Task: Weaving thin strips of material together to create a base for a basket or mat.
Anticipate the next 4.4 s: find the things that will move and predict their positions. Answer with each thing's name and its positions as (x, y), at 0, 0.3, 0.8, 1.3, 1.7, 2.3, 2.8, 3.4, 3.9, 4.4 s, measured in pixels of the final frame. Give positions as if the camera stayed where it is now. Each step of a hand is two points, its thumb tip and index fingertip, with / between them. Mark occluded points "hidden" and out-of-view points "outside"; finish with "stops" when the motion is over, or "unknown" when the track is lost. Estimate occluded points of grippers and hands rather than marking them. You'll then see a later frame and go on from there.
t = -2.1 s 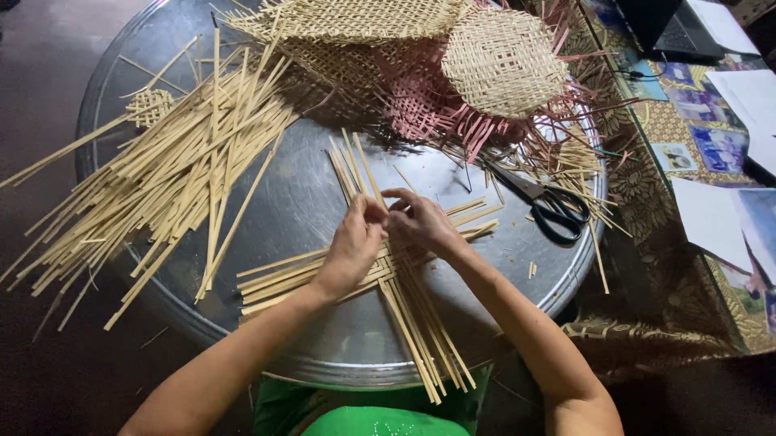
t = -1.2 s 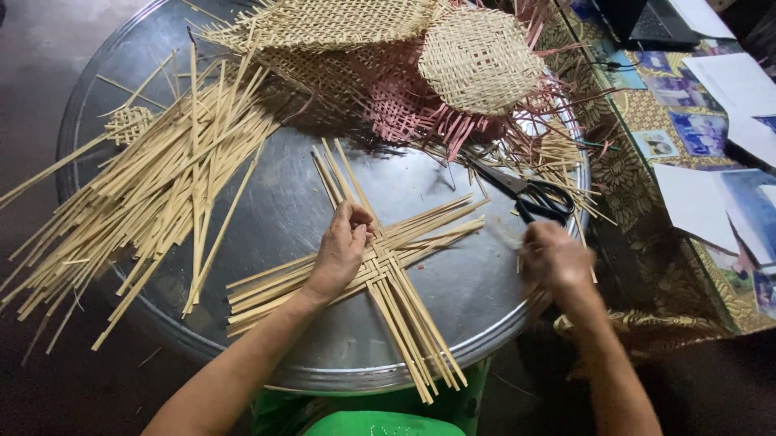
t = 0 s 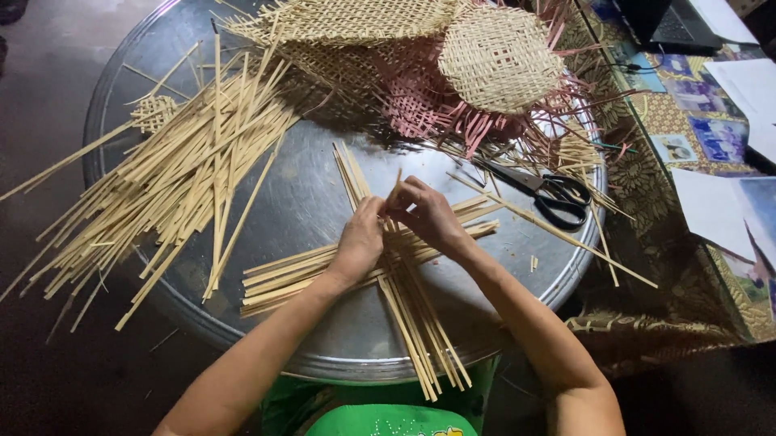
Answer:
cross-shaped woven strip base: (386, 257) (386, 257) (389, 267) (392, 269) (391, 270) (388, 277) (378, 280) (383, 282) stops
left hand: (378, 222)/(390, 216) (383, 224)/(389, 231) (419, 231)/(401, 240) (414, 228)/(410, 233) (395, 223)/(399, 226) (407, 235)/(401, 235) (393, 246)/(399, 247) (384, 235)/(384, 242) (378, 230)/(381, 236) (380, 227)/(382, 230)
right hand: (386, 212)/(392, 208) (393, 227)/(398, 223) (404, 232)/(403, 237) (408, 230)/(405, 237) (400, 230)/(400, 230) (387, 220)/(390, 217) (382, 236)/(382, 229) (382, 238)/(393, 238) stops

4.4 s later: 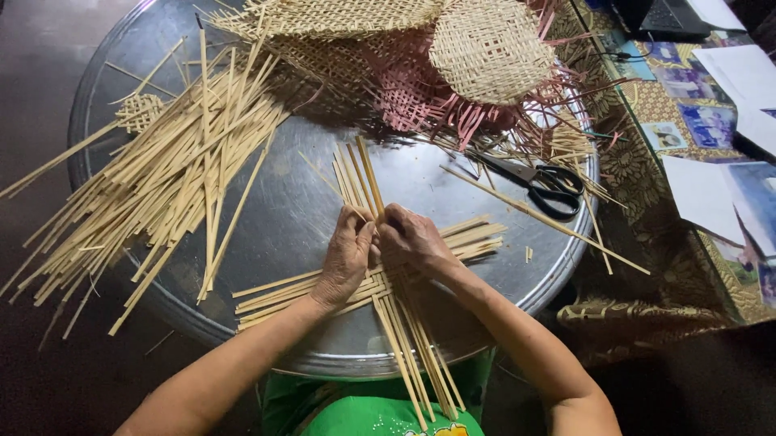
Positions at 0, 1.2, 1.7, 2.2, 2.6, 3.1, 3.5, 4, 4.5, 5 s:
cross-shaped woven strip base: (381, 274) (379, 269) (378, 268) (378, 268) (378, 267) (384, 269) (392, 253) (399, 245) (402, 253) (392, 254)
left hand: (373, 221)/(375, 224) (369, 263)/(361, 251) (342, 257)/(362, 245) (363, 266)/(360, 253) (365, 270)/(362, 251) (370, 248)/(389, 238) (409, 204)/(411, 195) (411, 198)/(403, 190) (397, 226)/(391, 220) (374, 216)/(371, 218)
right hand: (379, 227)/(387, 228) (396, 232)/(398, 231) (400, 236)/(400, 236) (389, 244)/(388, 240) (394, 237)/(385, 232) (398, 365)/(388, 312) (416, 322)/(400, 300) (445, 313)/(419, 298) (461, 329)/(445, 308) (470, 315)/(446, 305)

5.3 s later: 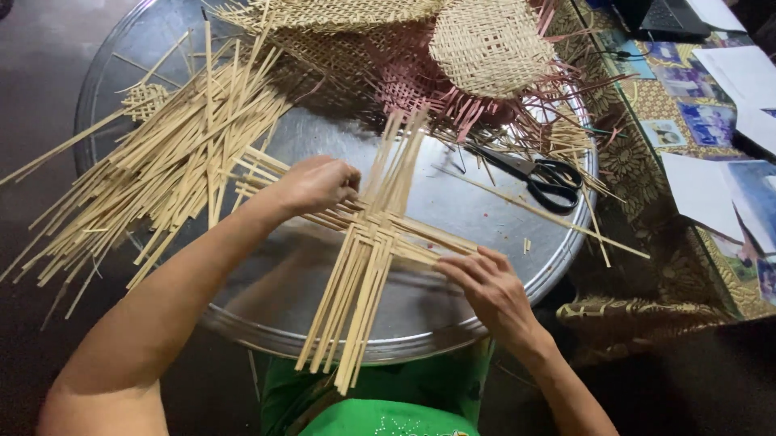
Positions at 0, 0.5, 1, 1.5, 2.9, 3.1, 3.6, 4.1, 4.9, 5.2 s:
left hand: (353, 196)/(352, 197) (355, 275)/(358, 271) (340, 302)/(358, 281) (341, 298)/(350, 289) (336, 255)/(352, 254) (347, 227)/(350, 209) (357, 230)/(359, 212) (359, 233)/(364, 210) (359, 234)/(364, 214) (358, 235)/(363, 218)
right hand: (459, 278)/(435, 265) (418, 271)/(401, 251) (374, 279)/(359, 259) (380, 276)/(360, 259) (387, 276)/(366, 262) (386, 276)/(366, 263) (380, 284)/(371, 264) (373, 258)/(386, 214) (369, 269)/(385, 211) (369, 271)/(385, 213)

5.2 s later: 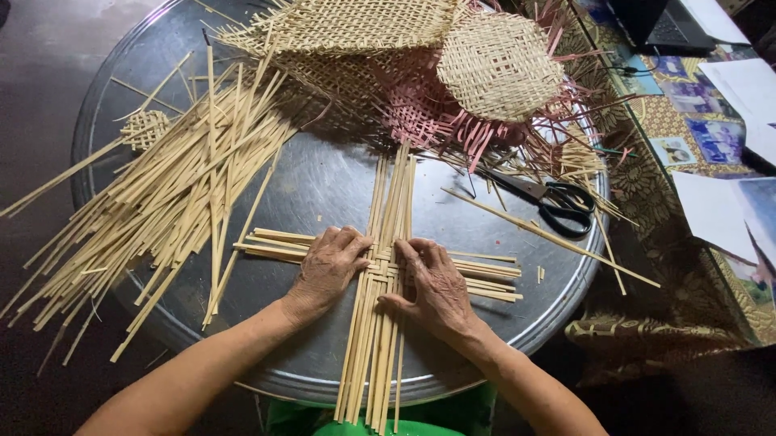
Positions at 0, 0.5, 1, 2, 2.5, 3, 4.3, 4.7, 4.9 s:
left hand: (369, 262)/(374, 244) (371, 257)/(373, 239) (364, 242)/(360, 237) (371, 252)/(371, 243) (351, 234)/(347, 233) (348, 239)/(349, 234) (358, 270)/(348, 270) (344, 261)/(341, 257) (345, 263)/(346, 255)
right hand: (381, 302)/(397, 240) (381, 303)/(397, 243) (382, 303)/(398, 246) (383, 303)/(396, 245) (386, 299)/(392, 239) (385, 301)/(381, 243) (367, 294)/(376, 259) (367, 295)/(368, 245) (368, 296)/(362, 242)

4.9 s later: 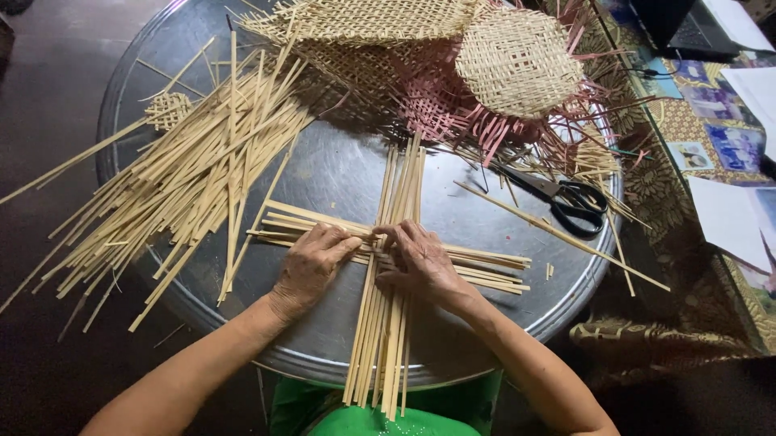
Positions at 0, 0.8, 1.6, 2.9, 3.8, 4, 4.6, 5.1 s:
left hand: (357, 251)/(359, 243) (357, 252)/(357, 241) (355, 251)/(363, 239) (353, 252)/(366, 236) (382, 207)/(388, 178) (393, 194)/(391, 172) (384, 225)/(379, 228) (367, 269)/(364, 261)
right hand: (378, 284)/(375, 230) (384, 283)/(371, 222) (382, 283)/(379, 216) (380, 285)/(382, 216) (407, 272)/(403, 240) (402, 295)/(394, 265) (373, 368)/(364, 315) (405, 292)/(401, 271)

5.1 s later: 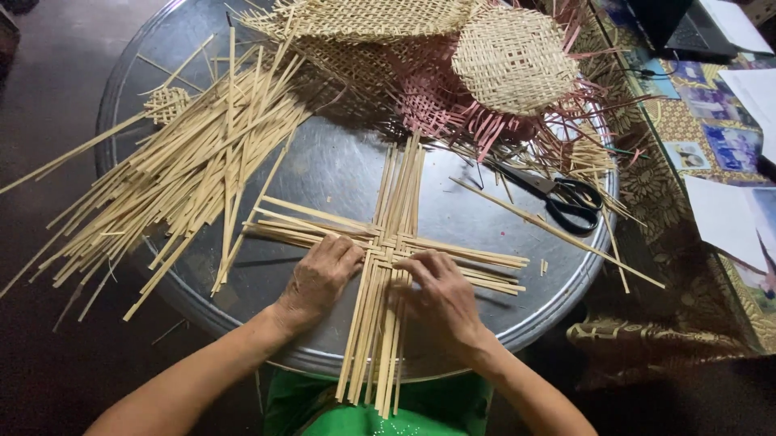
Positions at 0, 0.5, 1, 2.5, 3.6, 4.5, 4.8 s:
left hand: (362, 265)/(360, 257) (362, 264)/(360, 258) (361, 262)/(359, 256) (390, 265)/(384, 257) (388, 258)/(389, 256) (393, 275)/(421, 273) (396, 277)/(420, 275)
right hand: (399, 288)/(395, 267) (380, 283)/(372, 251) (375, 294)/(374, 238) (408, 264)/(403, 254) (433, 272)/(433, 271) (458, 282)/(466, 280) (452, 274)/(459, 278)

